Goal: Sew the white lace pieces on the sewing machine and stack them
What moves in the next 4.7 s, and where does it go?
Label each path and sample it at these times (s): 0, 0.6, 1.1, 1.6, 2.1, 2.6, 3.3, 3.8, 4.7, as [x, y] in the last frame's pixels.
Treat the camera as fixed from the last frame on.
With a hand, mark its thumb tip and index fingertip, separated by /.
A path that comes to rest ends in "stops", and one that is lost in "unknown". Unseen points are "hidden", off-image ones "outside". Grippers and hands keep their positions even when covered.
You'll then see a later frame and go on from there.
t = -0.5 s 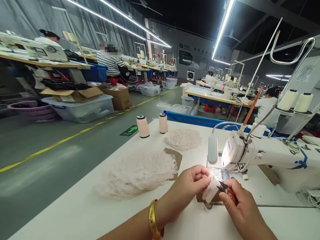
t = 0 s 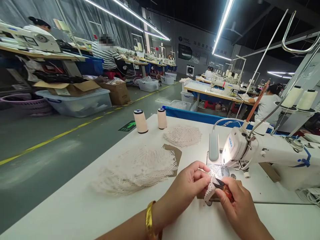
orange-handled thread snips: [225, 189] [225, 188] [224, 189] [225, 188] [229, 195] [228, 202] [226, 191] [224, 192] [229, 192]
white lace piece: [210, 187] [211, 187] [210, 189] [211, 188] [212, 184] [216, 187] [210, 201] [209, 201] [210, 205]
left hand: [214, 178]/[209, 174] [214, 179]/[209, 175] [214, 180]/[209, 176] [215, 180]/[209, 176] [214, 180]/[211, 172] [211, 187]/[214, 185] [215, 178]/[209, 189] [219, 183]/[211, 191] unknown
right hand: [220, 190]/[219, 189] [219, 189]/[219, 186] [219, 191]/[219, 188] [219, 190]/[219, 186] [213, 201]/[219, 187] [223, 198]/[218, 200] [222, 195]/[221, 185] [220, 196]/[218, 189] [218, 191]/[218, 185]

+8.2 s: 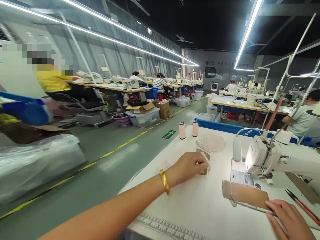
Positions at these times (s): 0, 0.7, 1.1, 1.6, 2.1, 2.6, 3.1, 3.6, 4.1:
white lace piece: [202, 160] [246, 223] [253, 214] [248, 213] [249, 213] [247, 213] [248, 208] [247, 206] [247, 205]
left hand: [207, 167]/[206, 174] [238, 199]/[235, 198] [248, 195]/[242, 193] [247, 192]/[242, 202] [250, 193]/[250, 198] [245, 186]/[239, 192] [245, 188]/[243, 195] [243, 188]/[244, 192] [243, 190]/[242, 192]
right hand: [267, 215]/[264, 204] [250, 203]/[253, 205] [250, 195]/[251, 194] [248, 197]/[250, 194] [250, 192]/[251, 196] [251, 188]/[249, 192] [250, 186]/[249, 187] [254, 188]/[246, 186] [254, 188]/[247, 184]

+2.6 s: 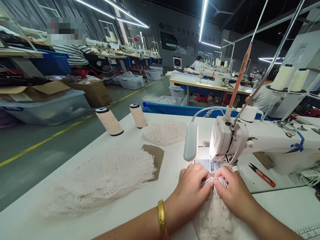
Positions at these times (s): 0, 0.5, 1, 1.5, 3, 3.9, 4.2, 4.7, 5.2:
white lace piece: [214, 210] [215, 202] [215, 200] [214, 199] [220, 171] [215, 177] [215, 172] [216, 169] [214, 170]
left hand: [212, 179]/[205, 189] [211, 181]/[210, 189] [210, 182]/[211, 185] [209, 184]/[209, 186] [208, 174]/[209, 182] [214, 194]/[216, 204] [210, 185]/[213, 195] [214, 170]/[209, 184] [206, 189]/[209, 198]
right hand: [218, 179]/[216, 184] [218, 176]/[216, 176] [222, 178]/[213, 177] [222, 177]/[214, 174] [225, 170]/[218, 171] [218, 192]/[226, 201] [219, 184]/[222, 193] [222, 174]/[216, 177] [224, 190]/[215, 195]

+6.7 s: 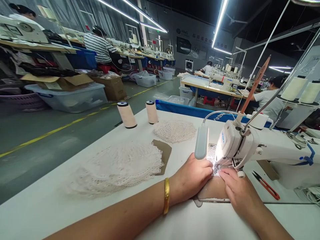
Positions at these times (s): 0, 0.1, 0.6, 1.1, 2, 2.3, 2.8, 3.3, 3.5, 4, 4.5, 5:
white lace piece: [213, 160] [213, 158] [212, 199] [217, 197] [217, 177] [216, 172] [213, 160] [212, 157] [211, 158] [159, 219] [209, 217] [219, 220]
left hand: [211, 171]/[211, 176] [210, 172]/[210, 172] [207, 179]/[204, 188] [212, 189]/[210, 194] [211, 198]/[207, 209] [205, 190]/[206, 199] [210, 174]/[207, 183] [208, 175]/[209, 172] [207, 178]/[204, 176] [188, 165]/[182, 167] [202, 206]/[188, 200] [207, 193]/[203, 200]
right hand: [231, 183]/[217, 173] [232, 183]/[218, 173] [228, 188]/[219, 194] [232, 188]/[222, 193] [226, 197]/[217, 201] [227, 190]/[215, 191] [230, 184]/[215, 175] [229, 180]/[218, 172] [228, 182]/[216, 178] [200, 225]/[184, 224] [215, 216]/[225, 228] [224, 190]/[217, 175]

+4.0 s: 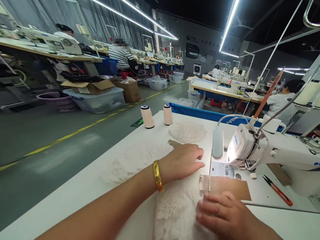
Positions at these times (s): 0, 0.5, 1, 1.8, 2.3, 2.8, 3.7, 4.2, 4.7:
white lace piece: [178, 210] [222, 214] [232, 217] [231, 207] [230, 207] [230, 210] [235, 207] [232, 205] [234, 203]
left hand: [201, 164]/[195, 165] [215, 202]/[202, 196] [220, 190]/[217, 197] [225, 184]/[228, 189] [223, 181]/[225, 190] [225, 182]/[233, 189] [225, 186]/[221, 197] [224, 189]/[223, 194] [224, 187]/[223, 190]
right hand: [213, 220]/[199, 217] [227, 213]/[237, 225] [235, 189]/[228, 175] [236, 187]/[229, 186] [233, 188]/[229, 190] [233, 190]/[230, 189] [231, 180]/[230, 182] [232, 185]/[224, 187] [235, 181]/[226, 179]

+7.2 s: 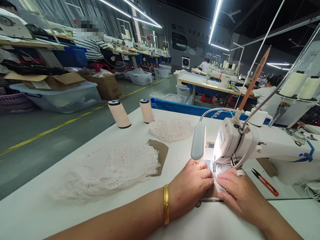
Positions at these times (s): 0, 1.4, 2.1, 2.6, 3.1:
white lace piece: [218, 174] [210, 173] stops
left hand: [211, 185]/[213, 187] [207, 180]/[206, 187] [212, 183]/[210, 191] stops
right hand: [219, 191]/[218, 191] [222, 185]/[215, 187] [225, 183]/[216, 186] [224, 183]/[215, 181] [224, 181]/[214, 179]

